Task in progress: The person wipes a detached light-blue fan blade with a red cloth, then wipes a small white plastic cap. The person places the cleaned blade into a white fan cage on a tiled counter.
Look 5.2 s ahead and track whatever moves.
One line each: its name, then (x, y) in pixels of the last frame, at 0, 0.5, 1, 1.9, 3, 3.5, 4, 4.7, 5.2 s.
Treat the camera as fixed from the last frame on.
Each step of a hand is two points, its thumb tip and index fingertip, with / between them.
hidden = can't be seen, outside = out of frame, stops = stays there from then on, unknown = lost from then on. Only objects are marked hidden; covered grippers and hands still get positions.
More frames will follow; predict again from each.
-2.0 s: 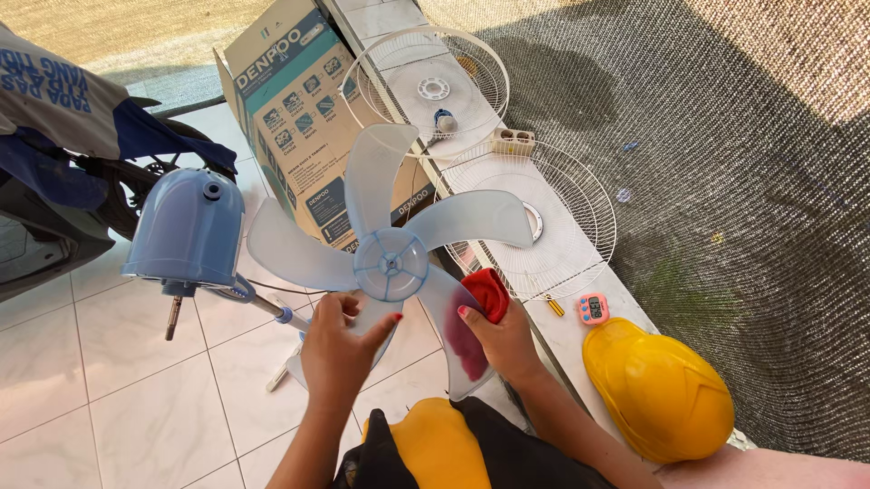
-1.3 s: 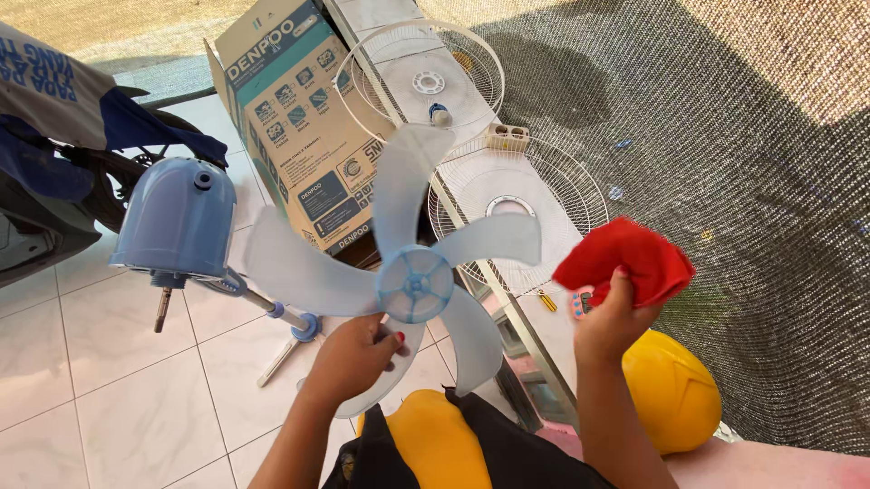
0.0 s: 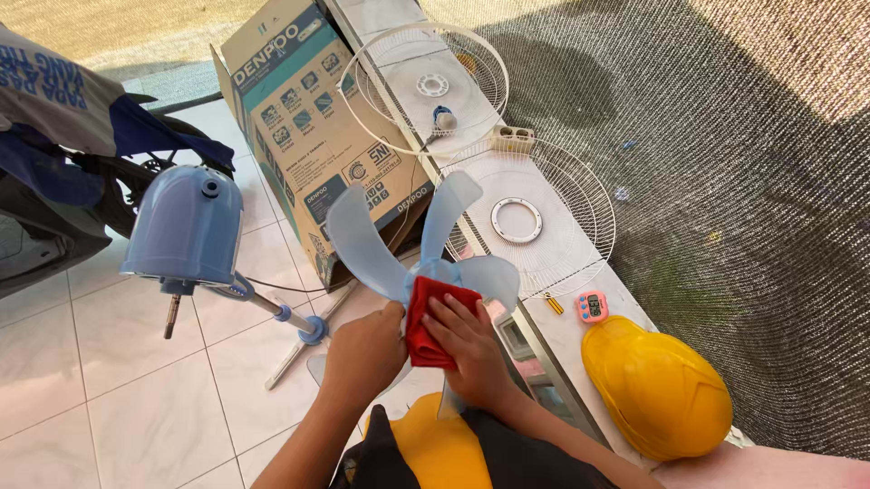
light-blue fan blade: (431, 287) (427, 266) (421, 261) (408, 263) (411, 282) (433, 299) (411, 291) (364, 245) (358, 233)
red cloth: (439, 321) (452, 302) (455, 281) (429, 295) (453, 269) (435, 232) (414, 273) (434, 294) (449, 282)
left hand: (403, 332)/(398, 314) (416, 335)/(389, 262) (400, 307)/(388, 262) (388, 312)/(365, 268) (393, 321)/(372, 284) (409, 330)/(394, 296) (391, 324)/(374, 307) (344, 292)/(318, 261) (342, 284)/(311, 252)
right hand: (443, 349)/(430, 314) (454, 332)/(442, 290) (451, 318)/(445, 273) (421, 332)/(411, 284) (451, 311)/(443, 265) (442, 274)/(427, 218) (413, 322)/(393, 281) (429, 330)/(413, 295) (438, 316)/(427, 277)

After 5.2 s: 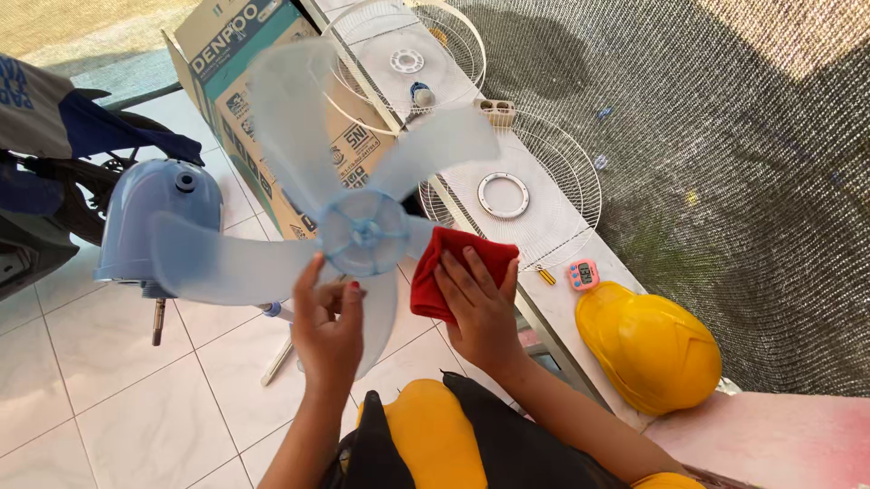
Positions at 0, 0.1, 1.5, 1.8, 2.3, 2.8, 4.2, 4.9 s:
light-blue fan blade: (364, 232) (341, 222) (449, 276) (462, 297) (445, 295) (442, 300) (412, 321) (426, 323)
red cloth: (459, 274) (467, 287) (534, 240) (559, 204) (476, 272) (474, 276) (402, 295) (405, 248)
left hand: (353, 286)/(318, 256) (340, 284)/(300, 255) (424, 312)/(408, 268) (433, 319)/(425, 283) (410, 297)/(374, 263) (405, 281)/(379, 296) (312, 301)/(391, 249) (308, 298)/(385, 232)
right hand: (450, 309)/(438, 271) (464, 317)/(450, 283) (526, 288)/(521, 253) (540, 240)/(546, 198) (481, 300)/(473, 265) (476, 306)/(468, 273) (402, 327)/(379, 289) (403, 295)/(390, 251)

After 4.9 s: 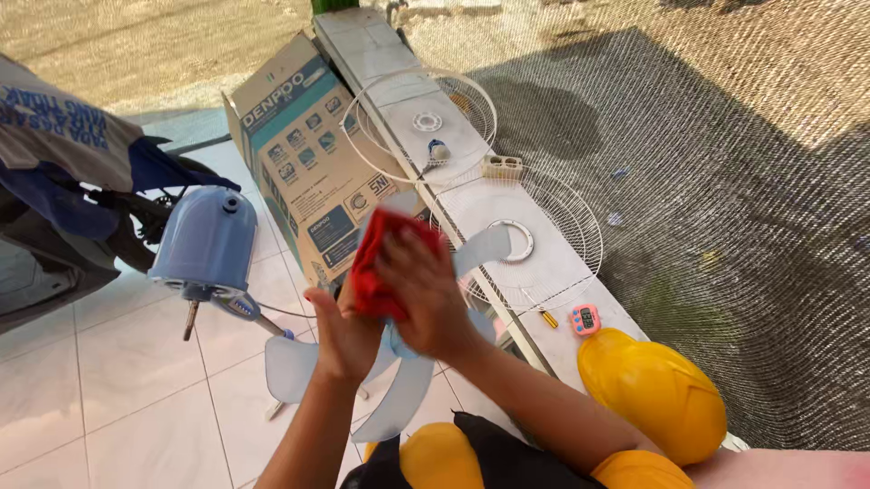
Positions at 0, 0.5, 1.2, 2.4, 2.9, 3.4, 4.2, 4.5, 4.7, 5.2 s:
light-blue fan blade: (408, 330) (405, 338) (385, 341) (392, 304) (384, 301) (398, 296) (396, 270) (383, 264) (372, 253) (355, 250)
red cloth: (394, 261) (382, 292) (390, 335) (410, 344) (415, 342) (479, 312) (459, 338) (474, 343) (517, 324) (405, 381)
left hand: (300, 295)/(378, 246) (285, 298)/(379, 256) (342, 289)/(360, 270) (260, 284)/(284, 254) (264, 295)/(282, 263) (445, 362)/(470, 340) (402, 320)/(406, 295) (392, 318)/(382, 284) (380, 310)/(372, 271) (338, 307)/(358, 273)
right hand: (390, 305)/(380, 262) (382, 333)/(368, 288) (396, 371)/(376, 344) (412, 374)/(392, 351) (427, 369)/(405, 345) (514, 309)/(467, 312) (471, 352)/(464, 334) (495, 345)/(484, 324) (532, 322)/(531, 304) (414, 414)/(390, 380)

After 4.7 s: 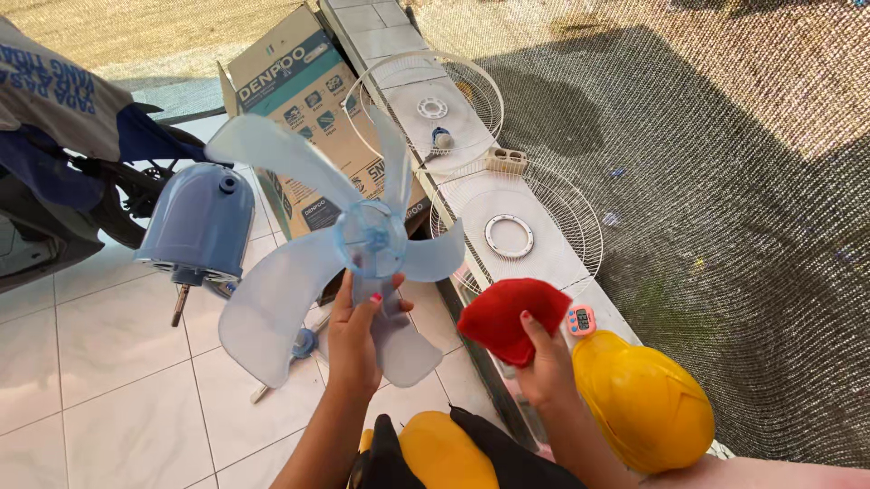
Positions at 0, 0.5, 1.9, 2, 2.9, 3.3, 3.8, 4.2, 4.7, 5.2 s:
light-blue fan blade: (370, 239) (352, 235) (400, 218) (431, 222) (425, 232) (366, 207) (357, 227) (371, 263) (352, 261) (364, 257)
red cloth: (513, 318) (399, 371) (431, 329) (429, 321) (492, 281) (423, 310) (409, 298) (546, 274) (439, 243) (331, 269)
left hand: (376, 298)/(369, 257) (334, 293)/(354, 259) (365, 288)/(402, 250) (388, 284)/(424, 250) (406, 301)/(407, 257) (328, 271)/(348, 227) (296, 277)/(337, 241) (296, 297)/(343, 268) (273, 293)/(334, 267) (295, 296)/(334, 275)
right hand: (528, 316)/(527, 297) (407, 404)/(384, 369) (425, 375)/(410, 334) (424, 369)/(410, 324) (473, 310)/(484, 271) (411, 338)/(412, 298) (388, 324)/(397, 287) (514, 291)/(528, 283) (421, 280)/(429, 233) (327, 302)/(316, 266)

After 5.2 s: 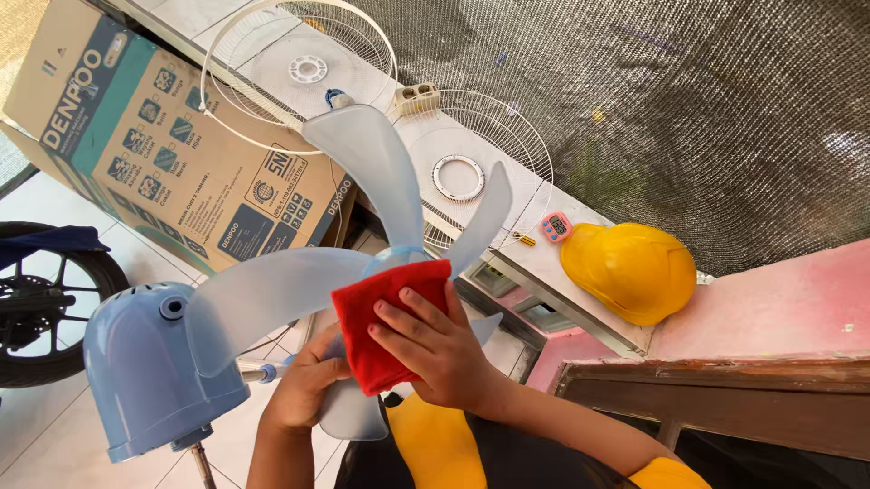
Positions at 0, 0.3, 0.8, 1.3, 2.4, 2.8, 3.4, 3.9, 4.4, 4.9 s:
light-blue fan blade: (394, 288) (398, 293) (396, 296) (406, 313) (403, 295) (405, 302) (381, 283) (392, 304) (382, 297) (377, 296)
red cloth: (390, 323) (411, 294) (410, 289) (434, 297) (519, 260) (444, 295) (423, 290) (459, 297) (409, 370) (499, 264)
left hand: (353, 366)/(371, 321) (348, 374)/(376, 317) (371, 364)/(380, 308) (379, 377)/(389, 323) (372, 377)/(375, 314) (384, 395)/(393, 340) (353, 382)/(357, 321) (364, 388)/(376, 341) (362, 383)/(373, 348) (348, 383)/(349, 317)
right hand: (404, 358)/(377, 330) (424, 328)/(406, 291) (417, 317)/(401, 281) (451, 301)/(440, 286) (518, 273)/(529, 244) (442, 311)/(438, 284) (440, 311)/(435, 276) (463, 296)/(455, 283) (388, 386)/(408, 353) (507, 278)/(509, 254)

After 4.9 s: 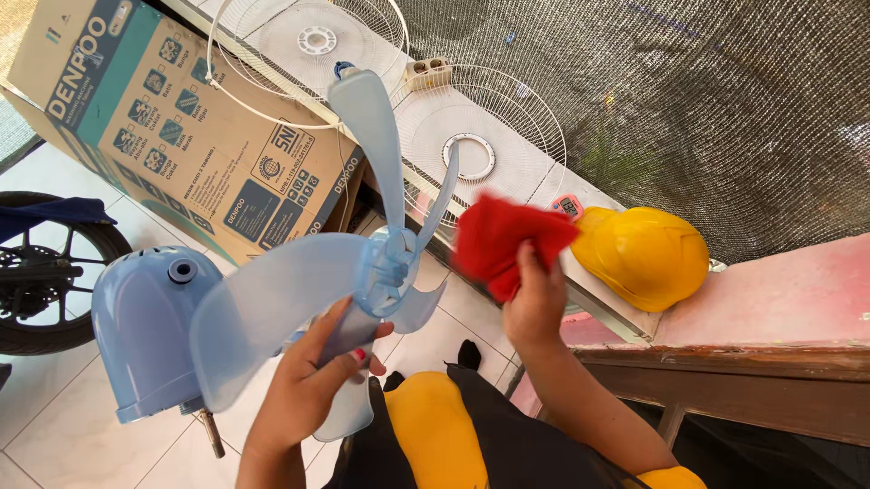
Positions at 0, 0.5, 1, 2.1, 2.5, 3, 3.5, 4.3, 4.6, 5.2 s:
light-blue fan blade: (385, 272) (404, 288) (408, 299) (409, 289) (393, 304) (396, 307) (394, 307) (408, 288) (420, 290) (428, 291)
red cloth: (510, 242) (441, 291) (444, 293) (468, 285) (438, 291) (438, 290) (436, 297) (507, 256) (478, 242) (469, 239)
left hand: (355, 358)/(356, 293) (360, 386)/(368, 306) (369, 388)/(380, 312) (365, 379)/(379, 314) (367, 388)/(376, 330) (366, 384)/(372, 321) (353, 388)/(359, 324) (365, 377)/(371, 316) (381, 373)/(388, 320) (392, 373)/(399, 331)
right hand: (517, 257)/(520, 232) (436, 303)/(444, 282) (438, 304)/(447, 287) (453, 296)/(468, 273) (441, 308)/(419, 278) (432, 295)/(414, 288) (429, 304)/(431, 293) (481, 260)/(493, 237) (448, 265)/(471, 227) (443, 272)/(464, 243)

